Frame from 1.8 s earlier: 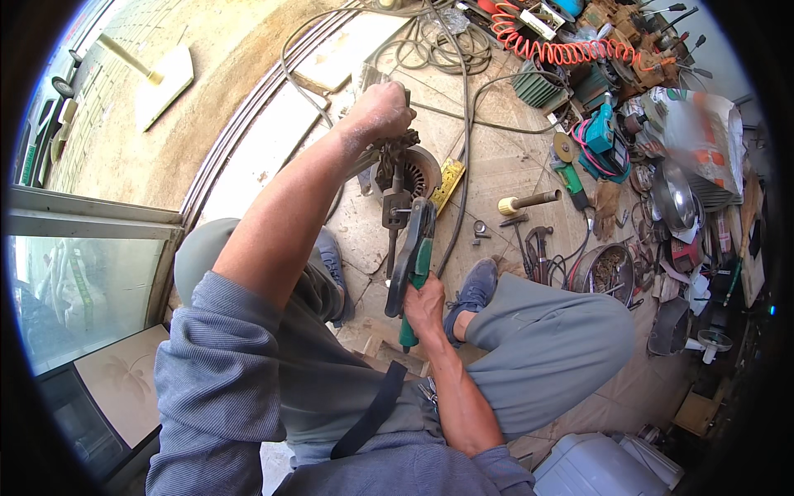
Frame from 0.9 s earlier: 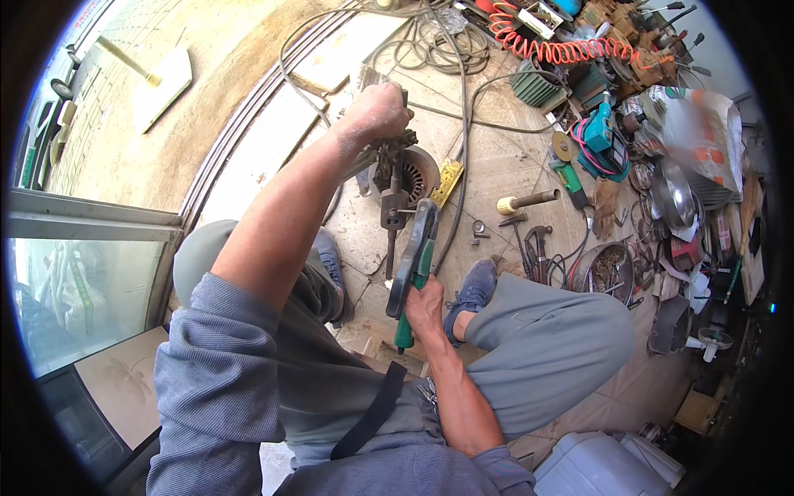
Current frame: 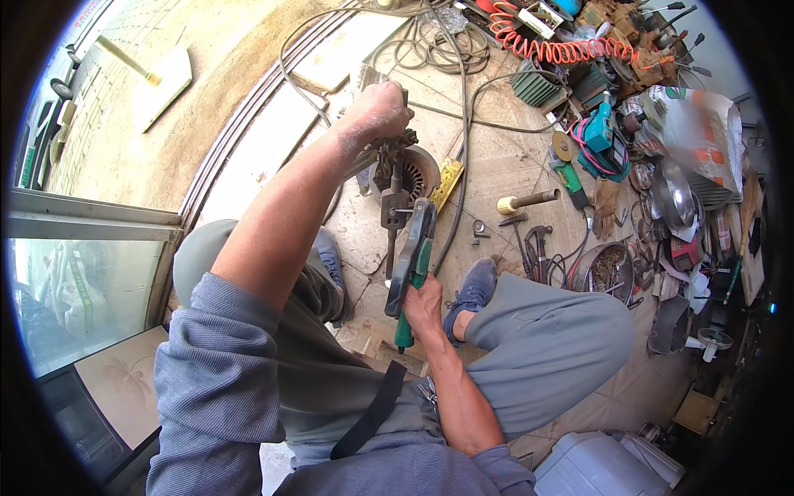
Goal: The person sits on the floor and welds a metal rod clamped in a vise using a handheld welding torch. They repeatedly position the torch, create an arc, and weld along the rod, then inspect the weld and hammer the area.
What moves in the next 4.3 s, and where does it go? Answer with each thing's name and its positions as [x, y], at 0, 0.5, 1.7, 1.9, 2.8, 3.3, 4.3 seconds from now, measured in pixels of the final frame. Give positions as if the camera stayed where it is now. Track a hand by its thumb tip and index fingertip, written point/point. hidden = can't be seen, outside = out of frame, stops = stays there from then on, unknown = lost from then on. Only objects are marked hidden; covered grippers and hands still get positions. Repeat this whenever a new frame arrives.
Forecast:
left hand: [410, 115]/[392, 108] [410, 115]/[392, 109] [406, 114]/[386, 107] [406, 114]/[387, 107] [406, 114]/[385, 108] [405, 113]/[385, 108] [392, 109]/[375, 108]

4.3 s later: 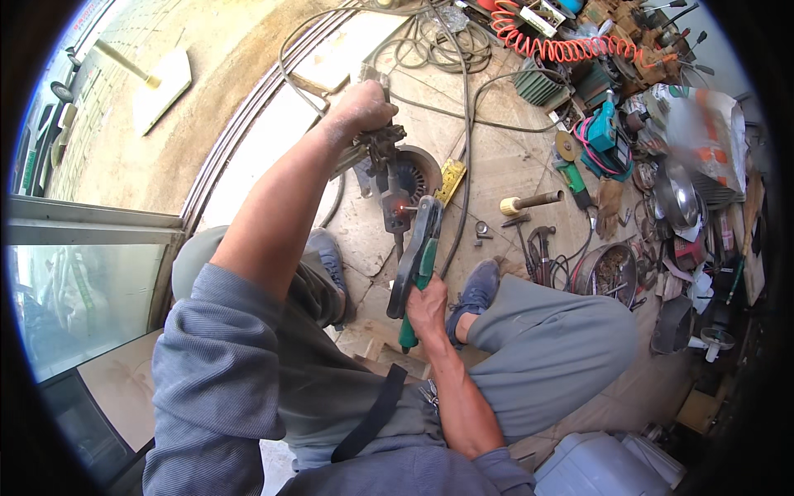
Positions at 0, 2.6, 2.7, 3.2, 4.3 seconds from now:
left hand: [393, 111]/[376, 109] [387, 112]/[374, 112] [389, 112]/[374, 112] [385, 109]/[370, 113] [341, 128]/[345, 125]

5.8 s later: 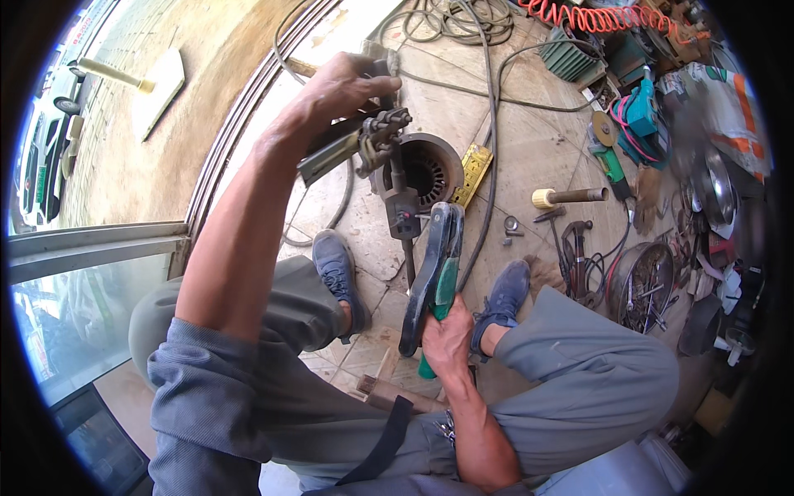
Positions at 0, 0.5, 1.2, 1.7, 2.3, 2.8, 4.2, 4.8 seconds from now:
green and black welding electrode holder: [438, 284] [446, 274] [465, 278] [461, 274] [452, 283] stops
metal rod with block and attached clamp: [402, 211] [404, 208] [419, 221] [427, 232] [419, 222] stops
left hand: [401, 85]/[391, 88] [432, 82]/[416, 90] [411, 87]/[396, 97] [434, 102]/[413, 118] [430, 85]/[413, 98] stops
right hand: [425, 306]/[433, 305] [442, 305]/[451, 302] [453, 289]/[454, 289] [450, 299]/[448, 292] [439, 302]/[446, 304] [441, 304]/[450, 307] [443, 304]/[448, 307] [446, 308]/[449, 304]

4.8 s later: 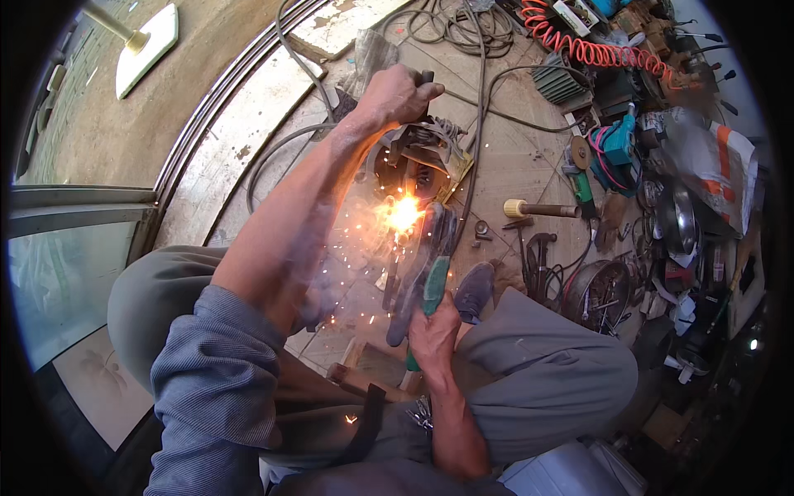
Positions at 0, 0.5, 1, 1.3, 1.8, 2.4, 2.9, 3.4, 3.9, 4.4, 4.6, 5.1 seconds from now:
green and black welding electrode holder: [427, 281] [447, 282] [438, 283] [434, 286] [438, 279] [438, 272] [440, 271] [439, 272] [438, 272] [442, 271] [447, 273] [438, 273]
metal rod with block and attached clamp: [401, 218] [404, 218] [401, 216] [405, 217] [409, 213] [410, 209] [414, 209] [413, 210] [413, 209] [411, 212] [415, 215] [405, 217]
left hand: [439, 91]/[416, 95] [441, 88]/[416, 94] [431, 87]/[407, 97] [422, 89]/[400, 104] [394, 103]/[389, 104] [379, 105]/[383, 104] [389, 106]/[386, 104] [383, 103]/[386, 105] [386, 107]/[385, 106] [389, 101]/[378, 99] [396, 102]/[386, 102] [387, 105]/[380, 105]

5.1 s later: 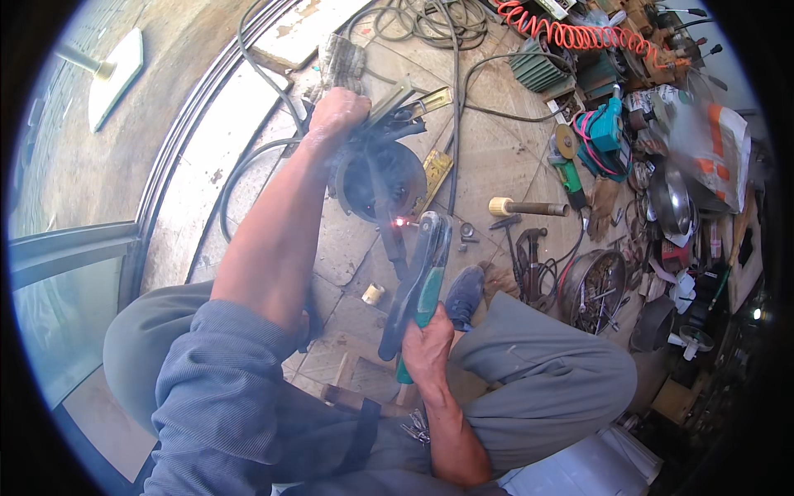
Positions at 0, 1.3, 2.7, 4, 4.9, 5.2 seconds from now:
green and black welding electrode holder: [423, 289] [436, 301] [403, 254] [407, 255] [422, 257] [416, 258]
metal rod with block and attached clamp: [390, 226] [385, 219] [337, 213] stops
left hand: [361, 112]/[355, 112] [391, 287]/[395, 302] [351, 298]/[370, 317] [366, 298]/[382, 314] [360, 296]/[376, 314] [356, 296]/[371, 316]
right hand: [414, 311]/[417, 310] [400, 323]/[404, 318] [398, 284]/[410, 279] [394, 280]/[405, 276] [407, 282]/[413, 278] [405, 283]/[409, 279]

